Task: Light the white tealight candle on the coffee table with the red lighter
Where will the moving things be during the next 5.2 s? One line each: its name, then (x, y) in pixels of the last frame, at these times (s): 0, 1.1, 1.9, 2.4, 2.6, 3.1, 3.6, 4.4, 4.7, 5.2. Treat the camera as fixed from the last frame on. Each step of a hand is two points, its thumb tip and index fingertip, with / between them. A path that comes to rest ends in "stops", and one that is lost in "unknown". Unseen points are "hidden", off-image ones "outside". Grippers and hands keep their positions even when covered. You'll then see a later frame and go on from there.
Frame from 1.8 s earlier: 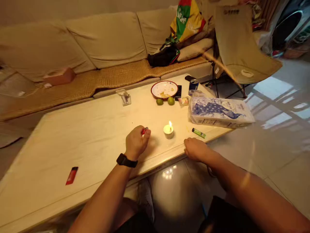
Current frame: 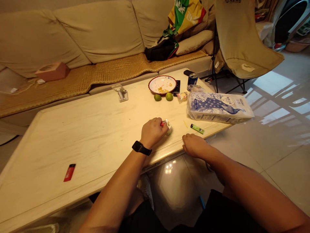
red lighter: (162, 124) (163, 124) (147, 127) (142, 130) (142, 131) (142, 131) (143, 131) (148, 129) (154, 127) (159, 125)
left hand: (165, 124)/(161, 127) (165, 125)/(161, 127) (152, 126)/(148, 131) (147, 129)/(142, 135) (146, 130)/(141, 136) (147, 130)/(142, 135) (148, 131)/(143, 135) (151, 129)/(146, 135) (158, 127)/(154, 131) (162, 126)/(157, 129)

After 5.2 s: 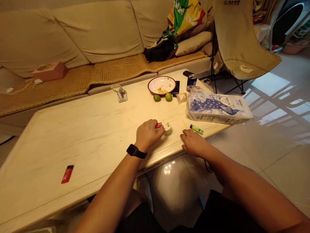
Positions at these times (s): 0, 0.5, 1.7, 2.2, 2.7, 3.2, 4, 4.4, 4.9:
red lighter: (158, 126) (160, 125) (161, 125) (147, 128) (143, 129) (144, 130) (156, 126) (161, 124) (162, 125)
left hand: (162, 127)/(157, 129) (163, 126)/(159, 128) (164, 127)/(160, 128) (152, 128)/(147, 132) (148, 129)/(143, 134) (148, 130)/(143, 135) (160, 126)/(156, 130) (164, 125)/(160, 128) (165, 125)/(161, 128)

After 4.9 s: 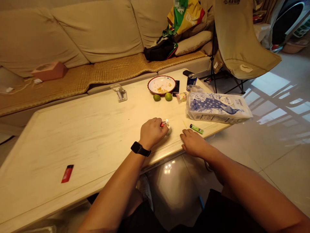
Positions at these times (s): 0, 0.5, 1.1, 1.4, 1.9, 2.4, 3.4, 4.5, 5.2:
red lighter: (162, 124) (163, 125) (156, 125) (147, 127) (142, 129) (141, 130) (160, 125) (162, 125) (152, 127)
left hand: (165, 125)/(161, 128) (165, 125)/(161, 128) (161, 125)/(155, 129) (152, 126)/(147, 131) (147, 128)/(141, 134) (146, 130)/(141, 135) (164, 126)/(159, 128) (165, 125)/(161, 128) (157, 128)/(151, 131)

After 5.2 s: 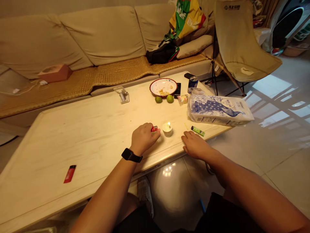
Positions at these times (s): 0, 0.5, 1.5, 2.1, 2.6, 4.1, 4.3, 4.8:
red lighter: (154, 129) (148, 130) (148, 131) (150, 131) (160, 126) (157, 127) (153, 127) (150, 126)
left hand: (158, 130)/(153, 132) (153, 131)/(147, 134) (152, 132)/(147, 135) (155, 132)/(149, 135) (164, 127)/(159, 130) (162, 128)/(156, 131) (157, 128)/(152, 131) (155, 126)/(150, 131)

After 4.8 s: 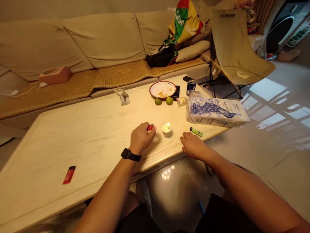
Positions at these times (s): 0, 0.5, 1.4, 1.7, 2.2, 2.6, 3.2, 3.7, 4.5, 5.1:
red lighter: (150, 127) (150, 127) (152, 128) (155, 127) (162, 128) (163, 127) (164, 127) (163, 128) (152, 127) (152, 127)
left hand: (154, 127)/(150, 132) (155, 127)/(150, 131) (156, 127)/(151, 132) (159, 128)/(154, 131) (164, 128)/(160, 130) (165, 128)/(162, 130) (165, 128)/(162, 130) (166, 129)/(162, 131) (157, 127)/(151, 131) (156, 127)/(151, 132)

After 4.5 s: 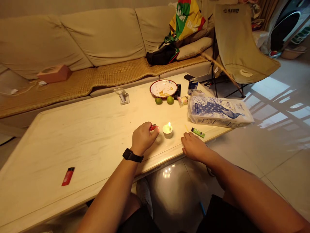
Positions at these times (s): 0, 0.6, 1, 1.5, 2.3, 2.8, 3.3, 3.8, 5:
red lighter: (153, 127) (153, 127) (153, 128) (161, 127) (164, 129) (139, 125) (137, 128) (138, 129) (154, 128)
left hand: (157, 127)/(152, 132) (157, 128)/(152, 133) (157, 128)/(152, 132) (164, 128)/(159, 131) (167, 130)/(163, 132) (143, 123)/(139, 130) (141, 127)/(136, 133) (143, 127)/(138, 133) (158, 128)/(154, 132)

